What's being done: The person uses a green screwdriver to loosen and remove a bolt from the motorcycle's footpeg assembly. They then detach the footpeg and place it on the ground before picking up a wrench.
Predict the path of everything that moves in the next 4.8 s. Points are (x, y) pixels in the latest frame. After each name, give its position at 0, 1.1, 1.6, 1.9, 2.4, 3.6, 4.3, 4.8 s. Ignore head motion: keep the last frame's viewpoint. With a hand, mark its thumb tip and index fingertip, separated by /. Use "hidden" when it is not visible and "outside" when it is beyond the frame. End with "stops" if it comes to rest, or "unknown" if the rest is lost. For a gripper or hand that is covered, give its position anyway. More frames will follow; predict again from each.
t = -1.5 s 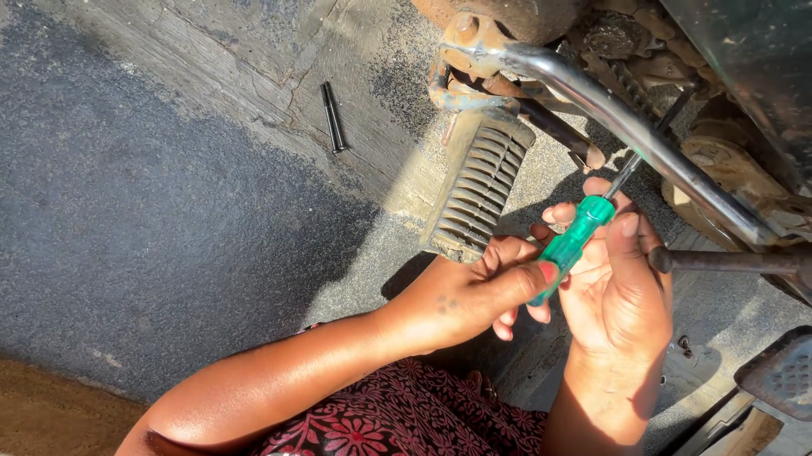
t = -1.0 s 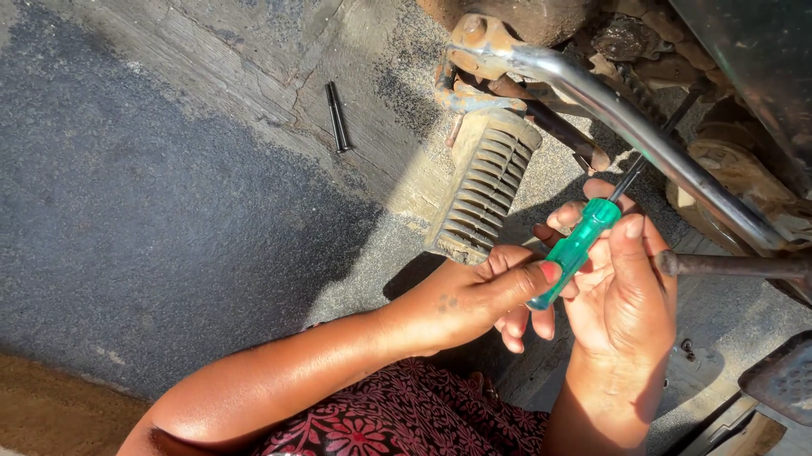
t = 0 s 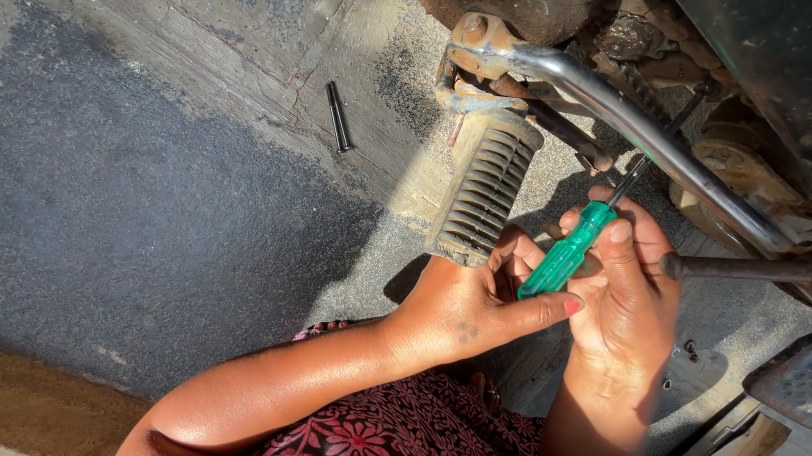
green-handled screwdriver: (596, 218) (610, 223) (598, 221) (601, 224) (603, 224) (599, 222) (588, 224) (575, 223)
left hand: (569, 309)/(547, 289) (554, 271)/(581, 300) (558, 286)/(568, 291) (551, 272)/(572, 305) (549, 273)/(569, 302) (558, 299)/(556, 295) (544, 296)/(542, 298) (543, 293)/(542, 286)
right hand: (621, 225)/(603, 198) (626, 232)/(602, 188) (609, 229)/(600, 196) (602, 252)/(596, 195) (622, 250)/(595, 195) (615, 231)/(606, 207) (614, 229)/(596, 196) (594, 233)/(588, 209)

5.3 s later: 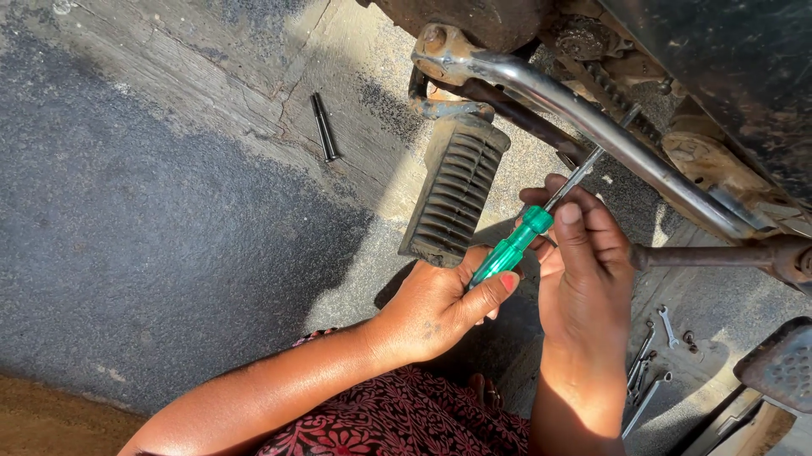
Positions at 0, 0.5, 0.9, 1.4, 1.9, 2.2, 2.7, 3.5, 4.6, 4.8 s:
green-handled screwdriver: (538, 220) (561, 215) (557, 214) (566, 215) (571, 213) (582, 219) (569, 216) (463, 226) (397, 241) (397, 241)
left hand: (509, 279)/(496, 291) (532, 278)/(520, 297) (529, 276)/(525, 298) (532, 273)/(545, 293) (521, 255)/(525, 315) (545, 301)/(527, 283) (525, 274)/(536, 281) (434, 280)/(427, 295) (372, 291)/(367, 299) (370, 292)/(366, 299)
right hand: (569, 207)/(556, 189) (592, 198)/(580, 188) (589, 197)/(577, 189) (597, 197)/(587, 189) (567, 234)/(564, 183) (570, 228)/(578, 196) (566, 237)/(571, 196) (605, 159)/(593, 152) (665, 102)/(634, 106) (668, 102)/(637, 99)

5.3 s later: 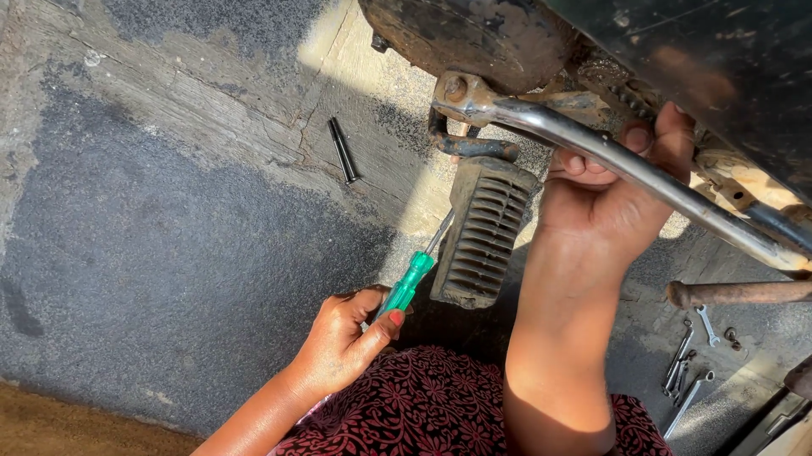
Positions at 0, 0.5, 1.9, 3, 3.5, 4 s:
green-handled screwdriver: (421, 262) (423, 262) (424, 264) (397, 263) (356, 250) (395, 248)
short screw: hidden hidden (681, 119) hidden (432, 205) (430, 208)
left hand: (397, 316)/(392, 322) (398, 316)/(394, 318) (399, 316)/(394, 322) (381, 313)/(377, 322) (348, 295)/(352, 304) (382, 294)/(383, 304)
right hand: (693, 112)/(665, 131) (697, 116)/(668, 140) (711, 129)/(670, 140) (551, 223)/(541, 222) (427, 217)/(442, 210) (463, 249)/(456, 234)

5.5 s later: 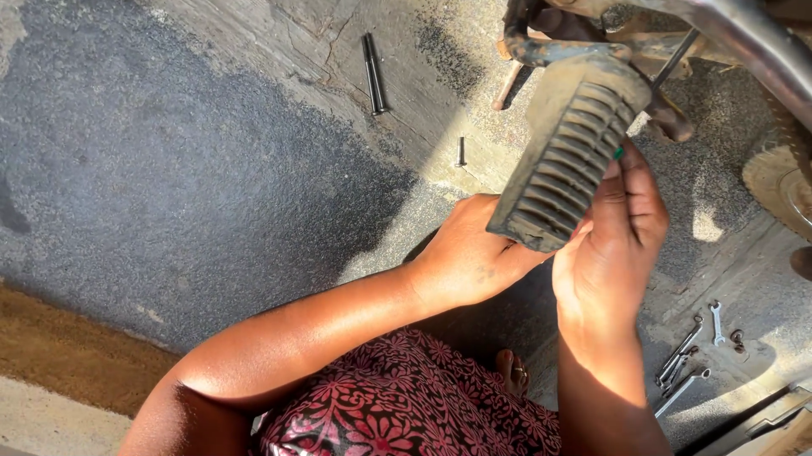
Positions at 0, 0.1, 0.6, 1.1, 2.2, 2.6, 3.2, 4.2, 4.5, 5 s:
green-handled screwdriver: (618, 152) (622, 150) (666, 54) (676, 64) (684, 44) (680, 52) (688, 51) (667, 34) (664, 151) (678, 37)
left hand: (564, 240)/(564, 222) (560, 240)/(555, 223) (541, 214)/(553, 235) (562, 246)/(543, 220) (589, 239)/(573, 224) (551, 228)/(528, 209) (643, 87)/(637, 159) (624, 78)/(615, 153) (634, 74)/(622, 153) (610, 72)/(626, 130)
right hand: (607, 165)/(603, 132) (609, 163)/(603, 133) (610, 169)/(603, 136) (600, 178)/(601, 159) (636, 130)/(610, 112) (611, 146)/(591, 142) (656, 156)/(629, 125) (599, 165)/(610, 143) (617, 147)/(671, 103) (618, 152)/(631, 116)

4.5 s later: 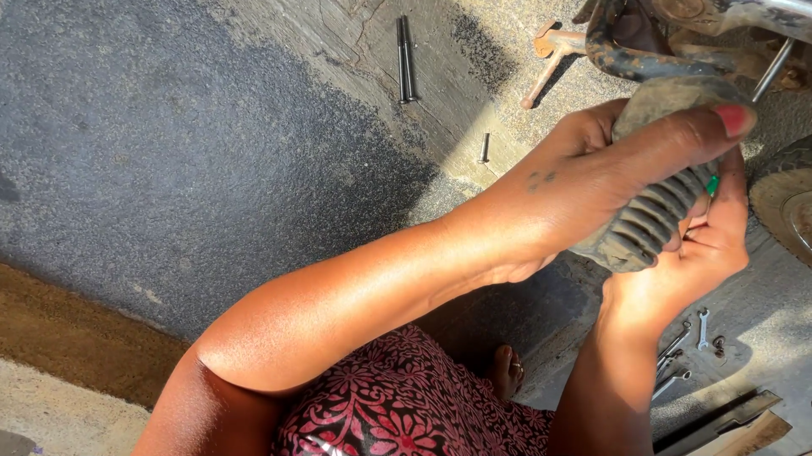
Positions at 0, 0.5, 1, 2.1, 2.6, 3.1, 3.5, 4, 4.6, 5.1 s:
green-handled screwdriver: (713, 185) (752, 74) (758, 68) (744, 86) (690, 233) (698, 222) (703, 229) (627, 209) (698, 195) (713, 152)
left hand: (750, 116)/(702, 191) (736, 114)/(710, 168) (739, 116)/(719, 173) (703, 123)/(702, 167) (716, 124)/(686, 182) (713, 135)/(690, 173) (722, 129)/(714, 165) (627, 104)/(641, 138) (377, 92)/(393, 90) (341, 112)/(358, 109)
right hand: (668, 176)/(723, 137) (671, 182)/(684, 147) (701, 188)/(675, 181) (692, 185)/(677, 172) (679, 232)/(700, 206) (693, 221)/(708, 196) (700, 228)/(705, 204) (625, 214)/(638, 181) (702, 203)/(715, 166) (721, 162)/(720, 134)

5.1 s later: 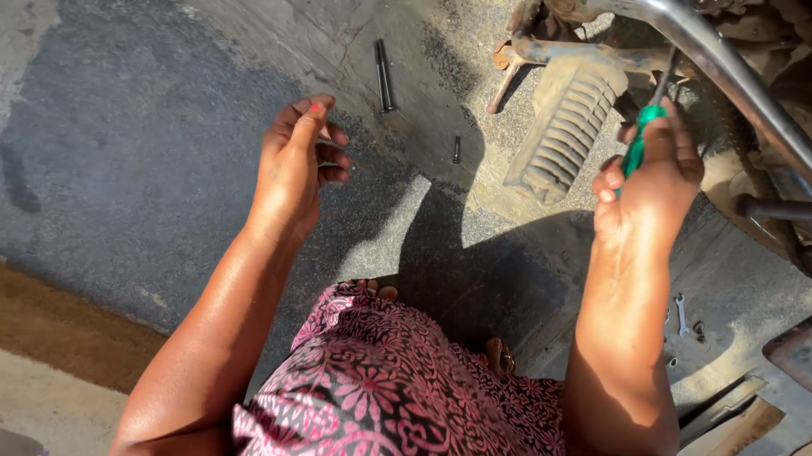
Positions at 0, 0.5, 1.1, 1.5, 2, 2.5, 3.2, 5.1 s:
green-handled screwdriver: (652, 117) (633, 131) (612, 120) (609, 90) (629, 194) (723, 303) (564, 394) (584, 298)
dark wrench: hidden hidden hidden hidden hidden hidden (579, 384) (567, 356)
left hand: (314, 107)/(330, 106) (251, 134)/(266, 126) (251, 163)/(261, 146) (343, 223)/(347, 187) (714, 257)/(642, 148) (529, 116)/(482, 138) (496, 76)/outside unknown
right hand: (659, 125)/(657, 100) (638, 142)/(644, 111) (622, 133)/(623, 107) (617, 107)/(588, 126) (666, 257)/(685, 243) (778, 381)/(778, 349) (582, 415)/(590, 413) (563, 371)/(563, 370)

